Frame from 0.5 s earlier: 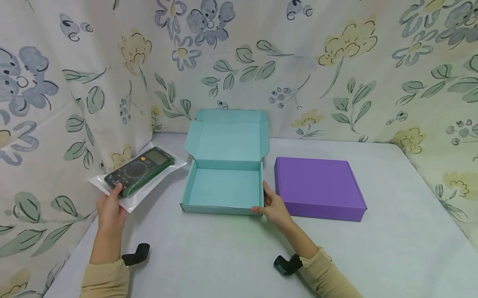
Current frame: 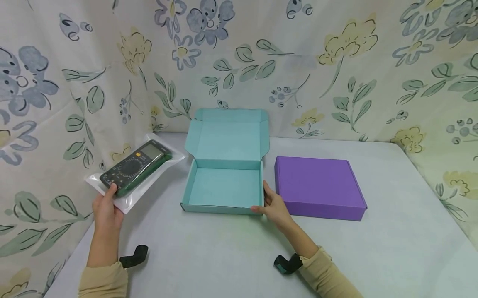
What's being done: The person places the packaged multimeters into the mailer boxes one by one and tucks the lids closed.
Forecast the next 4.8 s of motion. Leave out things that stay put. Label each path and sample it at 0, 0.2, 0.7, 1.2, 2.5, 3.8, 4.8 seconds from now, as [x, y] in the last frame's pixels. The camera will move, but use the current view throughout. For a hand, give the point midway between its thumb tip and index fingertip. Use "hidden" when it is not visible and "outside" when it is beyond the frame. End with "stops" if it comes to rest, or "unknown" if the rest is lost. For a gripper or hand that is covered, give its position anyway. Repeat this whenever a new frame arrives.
bagged green multimeter: [136, 168] [138, 167] [150, 168] [165, 170] [198, 176] [222, 180] [225, 179]
left hand: [110, 182] [111, 180] [123, 179] [137, 181] [170, 181] [195, 179] [200, 176]

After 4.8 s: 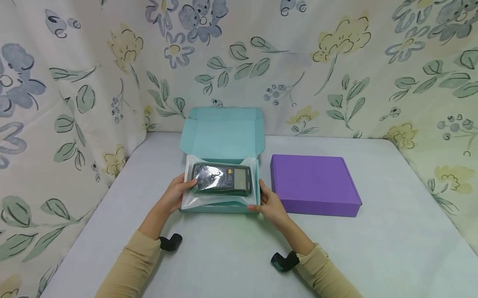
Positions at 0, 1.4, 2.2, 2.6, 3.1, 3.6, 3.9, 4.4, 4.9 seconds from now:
teal mailer box: [223, 159] [223, 159] [223, 159] [223, 159] [223, 159] [220, 165] [219, 165] stops
left hand: [195, 176] [193, 177] [196, 184] [182, 156] [171, 145] [176, 143] [176, 146] [178, 154] [179, 156]

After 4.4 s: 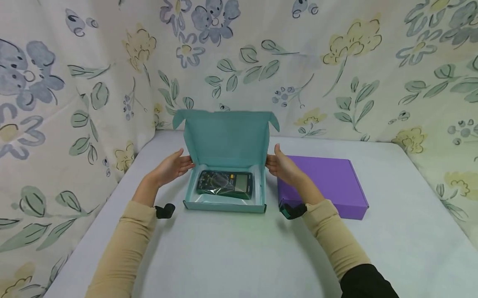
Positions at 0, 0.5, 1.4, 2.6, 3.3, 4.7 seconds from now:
teal mailer box: [227, 163] [226, 166] [226, 165] [224, 172] [224, 173] [224, 179]
left hand: [187, 152] [188, 154] [186, 156] [175, 161] [174, 167] [174, 181]
right hand: [270, 150] [270, 153] [268, 153] [274, 158] [271, 168] [265, 188]

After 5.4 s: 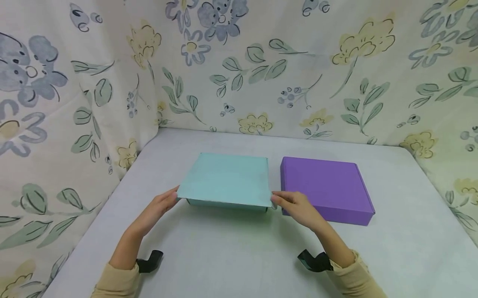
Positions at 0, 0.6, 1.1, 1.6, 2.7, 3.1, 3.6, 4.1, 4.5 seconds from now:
left hand: [178, 190] [179, 195] [181, 198] [182, 201] [184, 204] [184, 204] [184, 207] [184, 198] [188, 193]
right hand: [272, 197] [270, 201] [268, 207] [266, 205] [267, 207] [267, 208] [266, 208] [266, 201] [265, 200]

